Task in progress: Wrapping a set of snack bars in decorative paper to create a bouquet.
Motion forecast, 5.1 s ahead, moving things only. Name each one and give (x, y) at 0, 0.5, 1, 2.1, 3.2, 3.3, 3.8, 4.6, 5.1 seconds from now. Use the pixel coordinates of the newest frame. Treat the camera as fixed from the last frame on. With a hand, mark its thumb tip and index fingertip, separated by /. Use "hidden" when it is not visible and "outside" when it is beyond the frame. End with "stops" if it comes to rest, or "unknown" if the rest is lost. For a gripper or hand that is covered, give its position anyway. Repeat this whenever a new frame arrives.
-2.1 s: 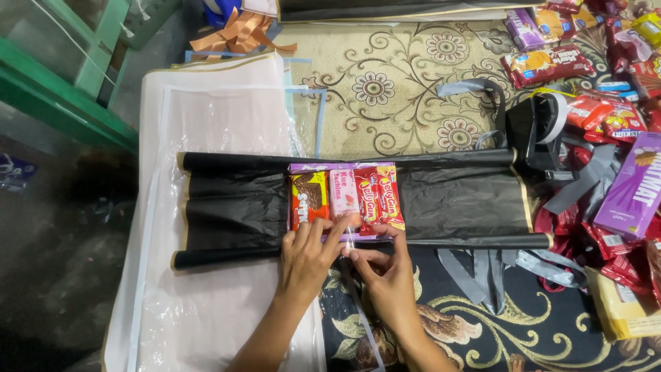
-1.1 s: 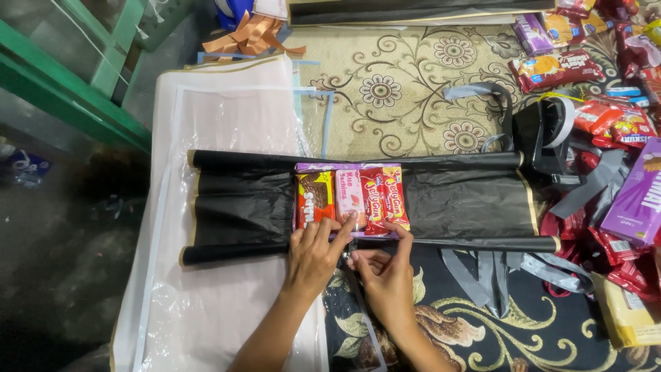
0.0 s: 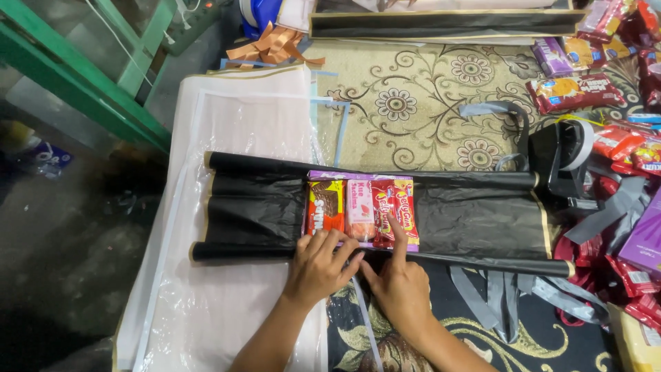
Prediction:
left hand: (362, 251)/(354, 243) (355, 249)/(352, 245) (271, 247)/(254, 249) (304, 221)/(308, 218) (308, 223)/(309, 224) (309, 222)/(309, 223) (309, 223)/(306, 219) (309, 226)/(309, 225) (326, 238)/(323, 219)
right hand: (362, 262)/(394, 219) (362, 258)/(395, 218) (363, 262)/(385, 222) (390, 240)/(412, 228) (416, 221)/(419, 207) (416, 220)/(419, 207) (413, 220)/(411, 210) (413, 234)/(410, 219) (411, 240)/(410, 219)

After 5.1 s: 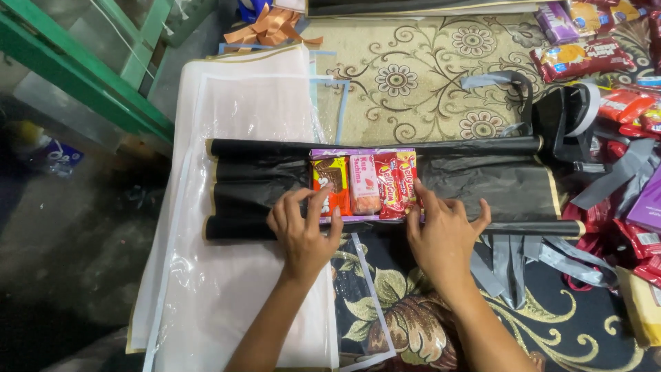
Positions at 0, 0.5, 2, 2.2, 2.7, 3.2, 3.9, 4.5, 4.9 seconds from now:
snack bar bouquet in black gold-edged paper: (365, 186) (366, 184) (354, 190) (361, 186) (390, 159) (401, 163) stops
left hand: (334, 209)/(329, 191) (377, 254)/(376, 243) (389, 228)/(373, 217) (389, 238)/(375, 229) (372, 198)/(336, 173) (380, 174)/(360, 149) (386, 225)/(362, 213) (386, 227)/(373, 215) (381, 225)/(378, 214)
right hand: (418, 211)/(416, 191) (408, 166)/(404, 149) (369, 158)/(373, 147) (377, 149)/(383, 137) (426, 197)/(429, 134) (420, 196)/(443, 150) (427, 241)/(447, 204) (437, 231)/(446, 221) (439, 231)/(445, 219)

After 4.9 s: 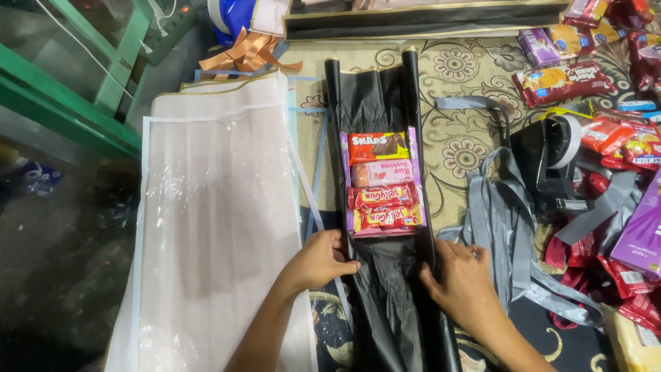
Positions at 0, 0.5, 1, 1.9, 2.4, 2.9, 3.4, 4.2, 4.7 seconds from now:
left hand: (362, 266)/(360, 251) (363, 249)/(367, 236) (348, 243)/(345, 228) (360, 251)/(365, 238) (367, 258)/(377, 248) (372, 256)/(375, 256) (379, 270)/(374, 253) (375, 269)/(375, 276) (343, 228)/(338, 235)
right hand: (424, 265)/(430, 252) (436, 251)/(431, 233) (432, 240)/(428, 242) (423, 253)/(420, 252) (425, 264)/(431, 259) (412, 268)/(416, 257) (406, 260)/(398, 261) (407, 260)/(425, 279) (435, 249)/(443, 251)

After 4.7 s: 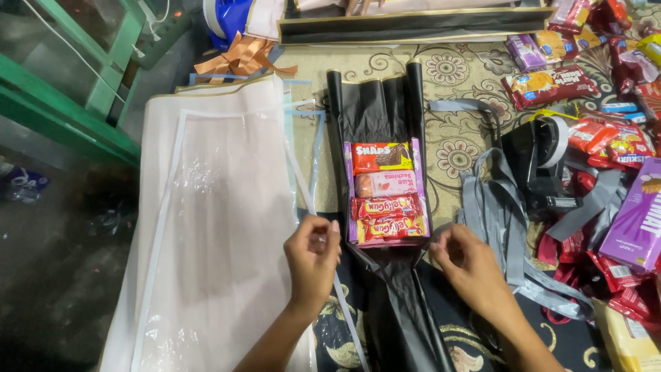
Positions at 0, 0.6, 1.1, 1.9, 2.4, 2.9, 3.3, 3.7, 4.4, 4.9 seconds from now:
left hand: (341, 228)/(335, 234) (365, 274)/(350, 256) (387, 273)/(372, 251) (380, 259)/(384, 251) (385, 262)/(377, 245) (381, 257)/(382, 240) (374, 247)/(369, 263) (379, 250)/(394, 270) (380, 259)/(380, 258) (378, 260)/(370, 258)
right hand: (431, 247)/(438, 250) (404, 287)/(428, 251) (403, 289)/(421, 245) (403, 289)/(398, 244) (390, 287)/(395, 242) (411, 306)/(400, 236) (423, 309)/(404, 236) (418, 311)/(400, 241) (440, 263)/(397, 246) (408, 236)/(387, 243)

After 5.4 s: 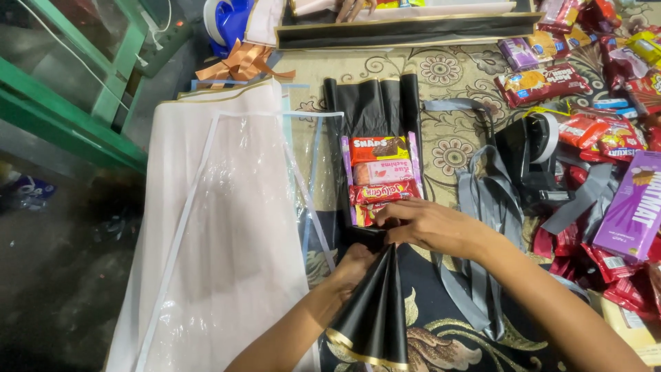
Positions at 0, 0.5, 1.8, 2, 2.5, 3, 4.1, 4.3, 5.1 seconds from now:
left hand: (392, 248)/(386, 255) (387, 243)/(414, 262) (382, 251)/(388, 255) (386, 252)/(400, 256) (382, 249)/(401, 259) (383, 252)/(399, 257) (382, 252)/(391, 256) (384, 254)/(391, 252) (383, 251)/(392, 259)
right hand: (389, 245)/(387, 243) (403, 233)/(394, 232) (398, 226)/(394, 227) (398, 230)/(392, 230) (396, 233)/(391, 231) (391, 229)/(394, 229) (395, 232)/(390, 230) stops

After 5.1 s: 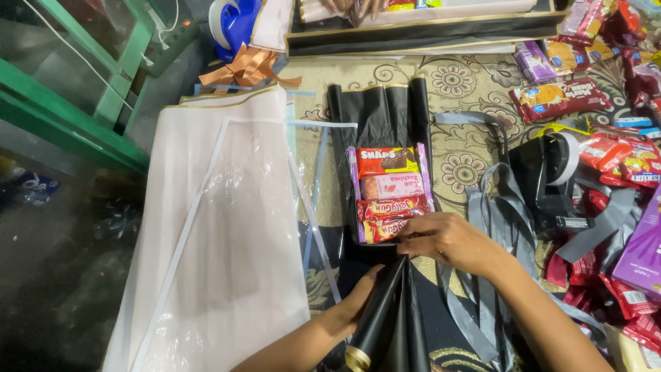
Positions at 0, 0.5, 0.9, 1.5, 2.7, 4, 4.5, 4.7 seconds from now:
left hand: (386, 266)/(396, 275) (387, 266)/(394, 279) (386, 266)/(396, 276) (392, 269)/(400, 275) (398, 273)/(408, 277) (394, 261)/(407, 268) stops
right hand: (401, 256)/(398, 253) (401, 254)/(398, 253) (402, 254)/(400, 254) (405, 256)/(403, 254) (410, 255)/(397, 258) (410, 257)/(395, 267) (407, 262)/(392, 267) (416, 257)/(392, 264)

